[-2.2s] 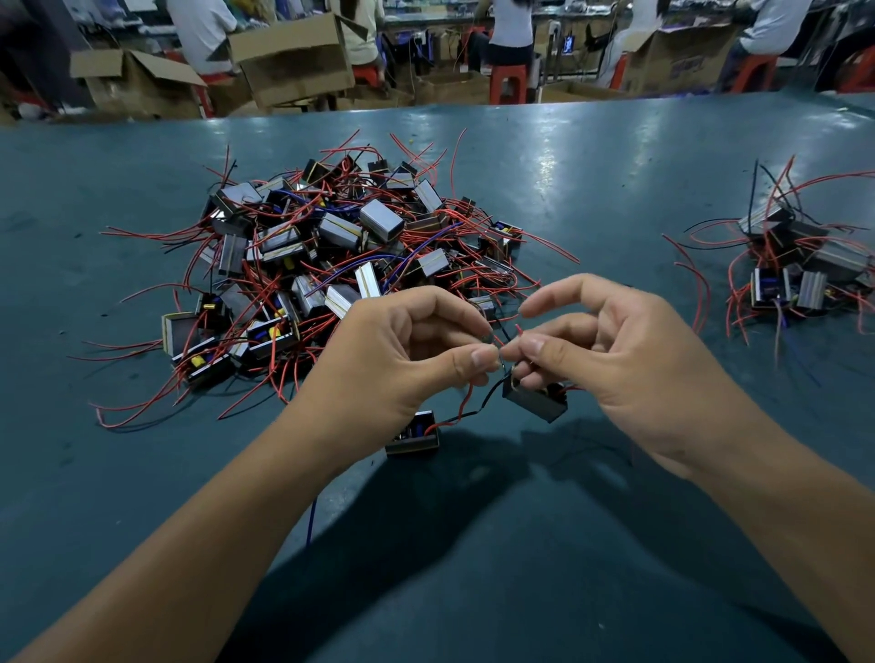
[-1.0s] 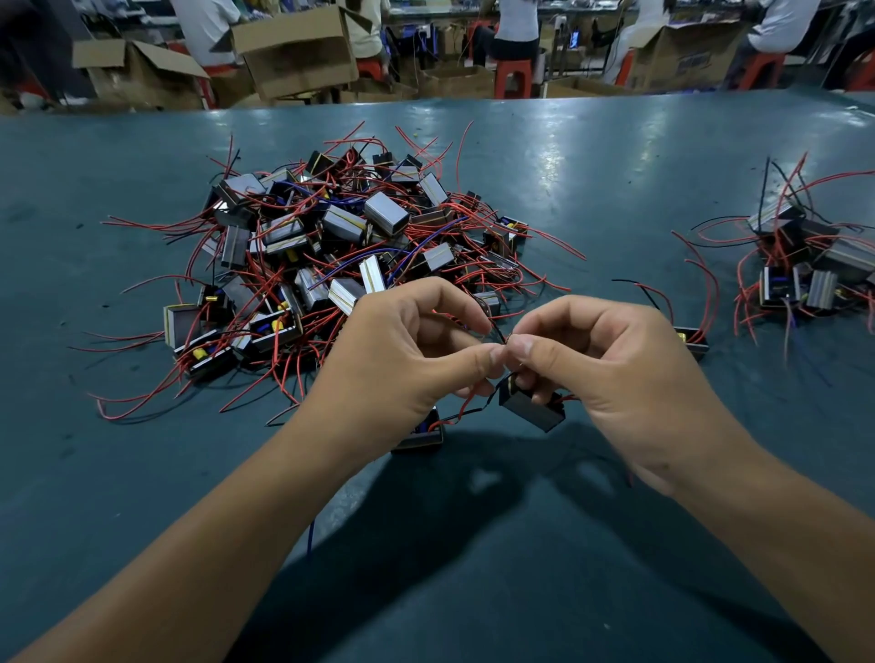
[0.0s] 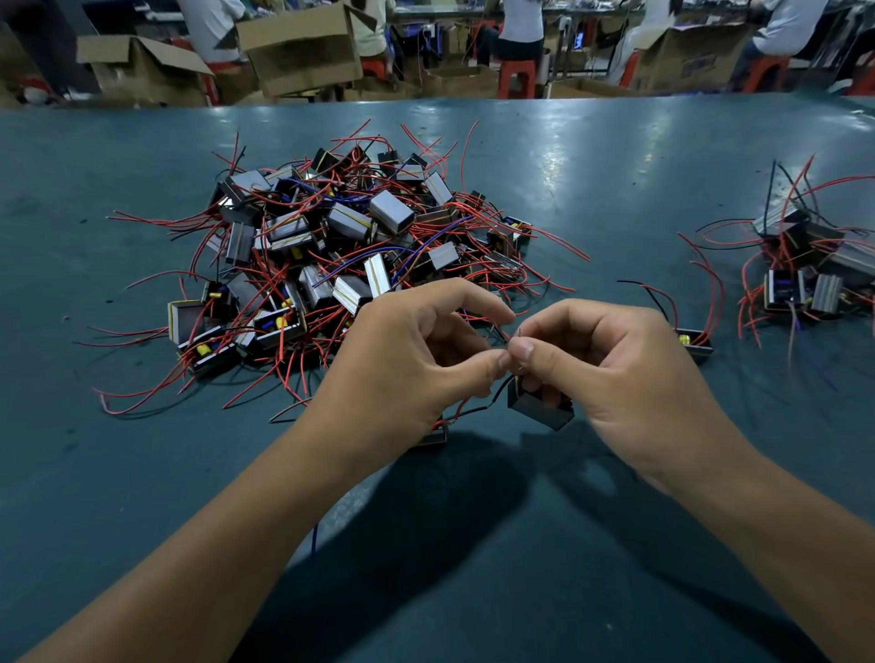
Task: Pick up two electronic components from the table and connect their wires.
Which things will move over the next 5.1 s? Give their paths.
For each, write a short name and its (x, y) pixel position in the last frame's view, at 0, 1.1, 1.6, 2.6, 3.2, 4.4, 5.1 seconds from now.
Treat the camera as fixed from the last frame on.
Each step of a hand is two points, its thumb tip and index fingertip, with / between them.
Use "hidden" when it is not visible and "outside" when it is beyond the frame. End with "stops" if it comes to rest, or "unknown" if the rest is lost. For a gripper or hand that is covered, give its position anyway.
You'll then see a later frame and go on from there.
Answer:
grey metal driver module with red wires: (540, 403) (522, 400) (528, 406) (518, 402) (532, 409) (546, 400) (537, 403)
left hand: (513, 359)/(511, 324) (497, 336)/(491, 377) (501, 356)/(493, 346) (492, 362)/(501, 392) (498, 353)/(493, 345) (488, 340)/(508, 315) (512, 335)/(490, 344)
right hand: (511, 342)/(513, 354) (499, 363)/(502, 370) (509, 366)/(508, 368) (502, 371)/(509, 379) (510, 366)/(513, 378) (525, 346)/(528, 359) (515, 355)/(517, 367)

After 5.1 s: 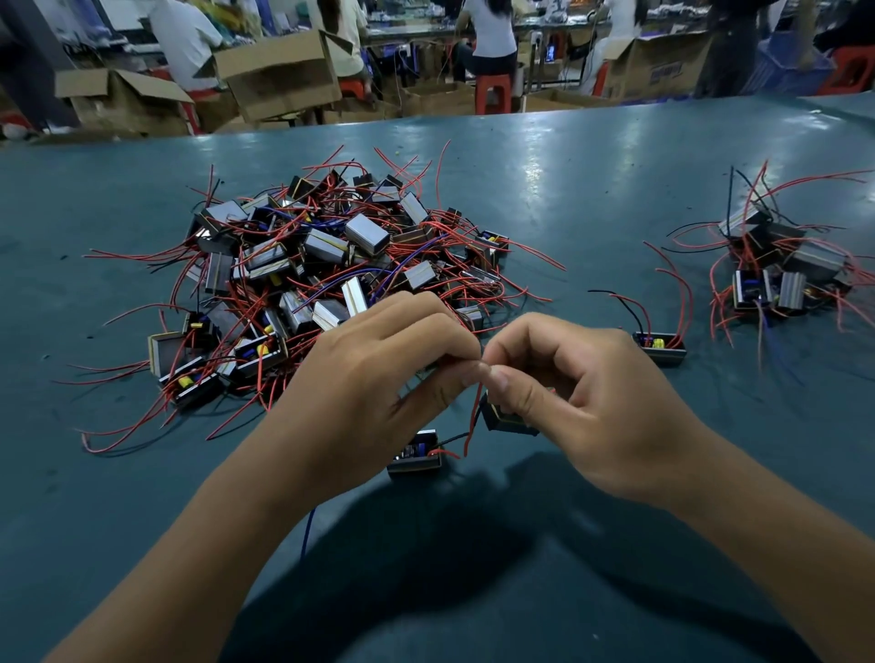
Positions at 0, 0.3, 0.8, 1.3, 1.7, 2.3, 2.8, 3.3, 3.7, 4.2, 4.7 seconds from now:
small black module with blue wire: (416, 454) (428, 455) (415, 451) (413, 456) (420, 449) (427, 451) (428, 451) (428, 451) (421, 452) (430, 450) (439, 450)
grey metal driver module with red wires: (507, 417) (505, 400) (513, 416) (506, 422) (506, 394) (509, 406) (536, 396) (530, 381) (530, 399) (530, 420) (535, 420)
left hand: (479, 352)/(461, 361) (482, 347)/(476, 384) (480, 367)/(482, 353) (481, 366)/(469, 360) (489, 360)/(481, 380) (482, 361)/(472, 388) (471, 363)/(468, 392) (469, 359)/(467, 387) (463, 379)/(457, 410) (448, 343)/(459, 365) (472, 367)/(473, 349)
right hand: (484, 371)/(487, 383) (489, 368)/(487, 371) (494, 367)/(491, 375) (489, 374)/(489, 386) (494, 364)/(489, 366) (487, 368)/(490, 376) (468, 397)/(471, 387) (476, 381)/(472, 386) (474, 384)/(477, 389) (486, 378)/(486, 380) (492, 372)/(492, 379)

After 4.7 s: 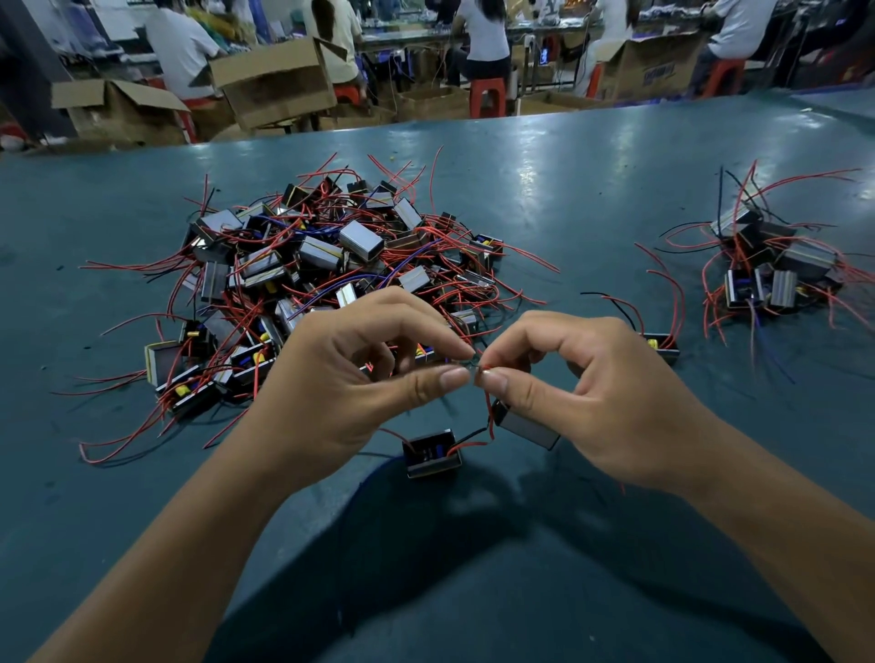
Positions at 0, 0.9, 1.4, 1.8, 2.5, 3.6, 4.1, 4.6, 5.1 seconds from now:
small black module with blue wire: (432, 455) (443, 452) (447, 455) (445, 454) (445, 454) hidden (442, 454) (425, 466) (408, 477)
grey metal driver module with red wires: (526, 424) (535, 413) (540, 402) (537, 404) (537, 403) (550, 431) (569, 414) (589, 485) (581, 483)
left hand: (463, 373)/(465, 355) (463, 370)/(501, 333) (480, 356)/(476, 376) (472, 359)/(469, 412) (471, 383)/(465, 369) (515, 437)/(510, 423) (483, 400)/(470, 412) (529, 475)/(533, 446) (485, 408)/(465, 426)
right hand: (483, 377)/(483, 384) (494, 356)/(486, 360) (484, 386)/(484, 388) (479, 383)/(485, 388) (486, 384)/(489, 390) (498, 382)/(497, 385) (512, 374)/(520, 379) (535, 468)/(541, 459) (541, 392)/(531, 408)

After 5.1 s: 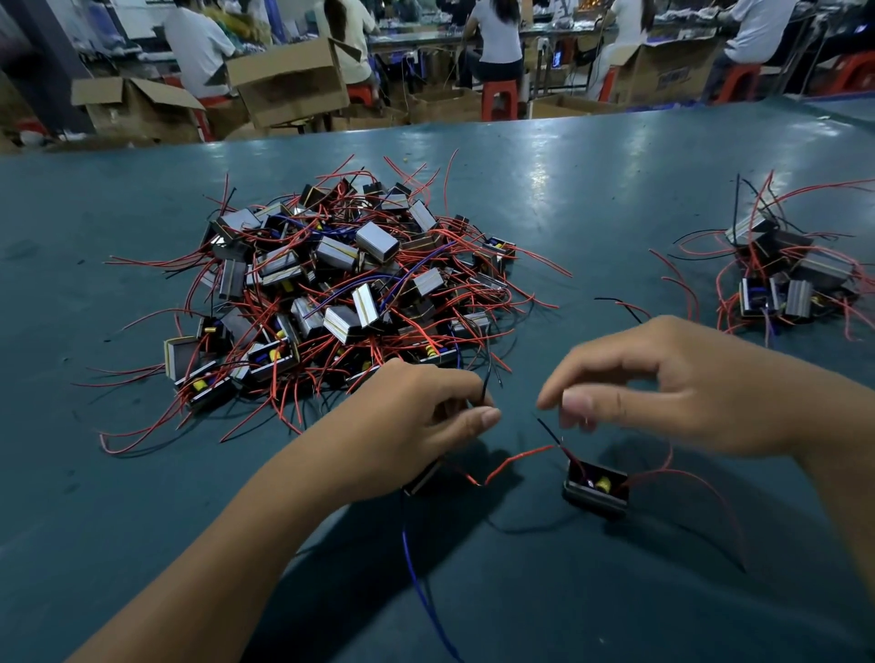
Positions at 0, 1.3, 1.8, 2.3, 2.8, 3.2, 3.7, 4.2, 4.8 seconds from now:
small black module with blue wire: (422, 477) (442, 471) (441, 470) (441, 471) (443, 476) (440, 476) stops
grey metal driver module with red wires: (596, 488) (560, 426) (558, 431) (555, 431) (556, 436) (560, 439) (553, 438) (544, 440) (545, 442)
left hand: (500, 412)/(479, 428) (492, 354)/(495, 369) (488, 360)/(490, 370) (495, 361)/(490, 374) (497, 364)/(491, 374) (507, 375)/(505, 378) (494, 366)/(492, 371) stops
right hand: (559, 397)/(547, 413) (522, 360)/(515, 368) (509, 360)/(505, 365) (503, 362)/(498, 364) (504, 360)/(500, 372) (508, 359)/(506, 371) (503, 361)/(502, 371) stops

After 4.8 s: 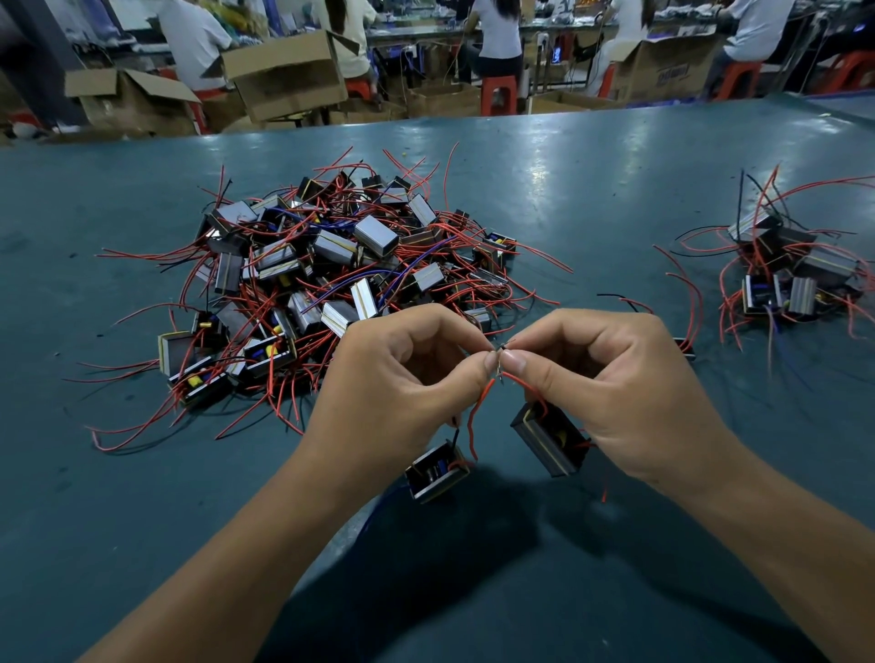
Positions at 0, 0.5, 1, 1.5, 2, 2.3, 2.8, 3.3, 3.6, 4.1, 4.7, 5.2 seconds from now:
grey metal driver module with red wires: (550, 439) (544, 439) (555, 443) (553, 444) (557, 453) (557, 452) (564, 438) (550, 443) (552, 432) (540, 424) (538, 427) (543, 439)
left hand: (495, 358)/(492, 363) (493, 360)/(491, 365) (497, 365)/(496, 368) (496, 369)/(502, 366) (497, 351)/(501, 359) (509, 350)/(499, 366) (517, 388)/(519, 402) (502, 357)/(496, 372) (494, 357)/(488, 362) (483, 358)/(484, 363) (491, 355)/(494, 365) (501, 364)/(499, 369)
right hand: (503, 358)/(501, 370) (506, 355)/(508, 362) (509, 354)/(507, 364) (505, 357)/(502, 359) (504, 366)/(508, 376) (505, 367)/(506, 377) (519, 351)/(518, 361) (503, 352)/(510, 363) (510, 343)/(508, 359) (519, 341)/(504, 344) (512, 344)/(502, 348) (505, 351)/(508, 358)

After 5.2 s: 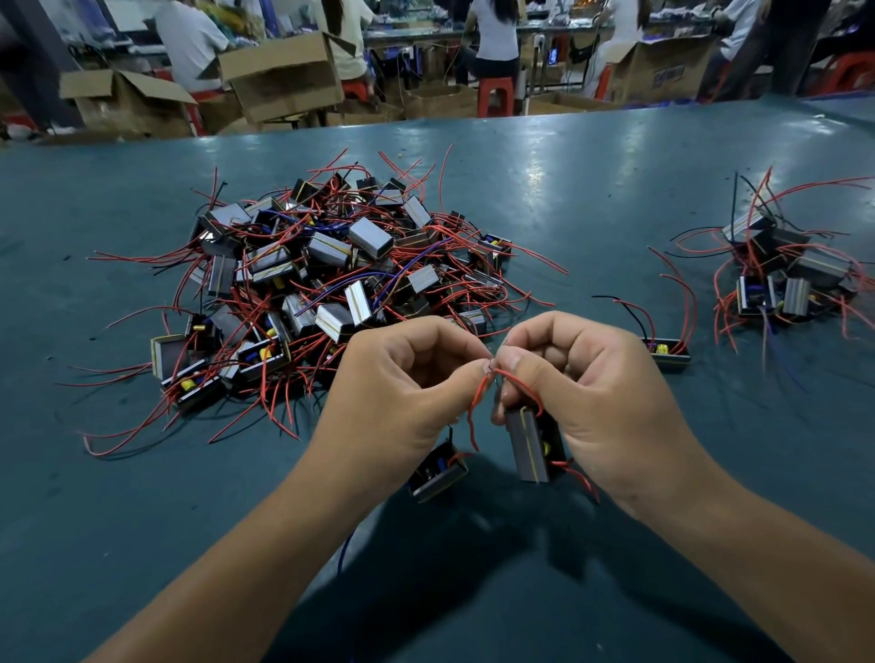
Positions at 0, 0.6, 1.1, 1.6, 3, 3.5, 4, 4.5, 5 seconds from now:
grey metal driver module with red wires: (536, 443) (546, 466) (558, 451) (549, 437) (547, 432) (544, 435) (550, 432) (545, 440) (536, 442)
left hand: (495, 368)/(493, 373) (494, 363)/(483, 393) (496, 385)/(500, 394) (491, 361)/(493, 378) (497, 365)/(495, 370) (503, 363)/(495, 366) (489, 363)/(487, 366) (486, 370)/(473, 349) (488, 368)/(467, 340)
right hand: (498, 355)/(501, 362) (490, 378)/(495, 384) (508, 360)/(509, 369) (497, 351)/(501, 363) (508, 361)/(502, 362) (503, 361)/(497, 369) (503, 358)/(502, 368) (496, 362)/(498, 371) (493, 361)/(497, 367)

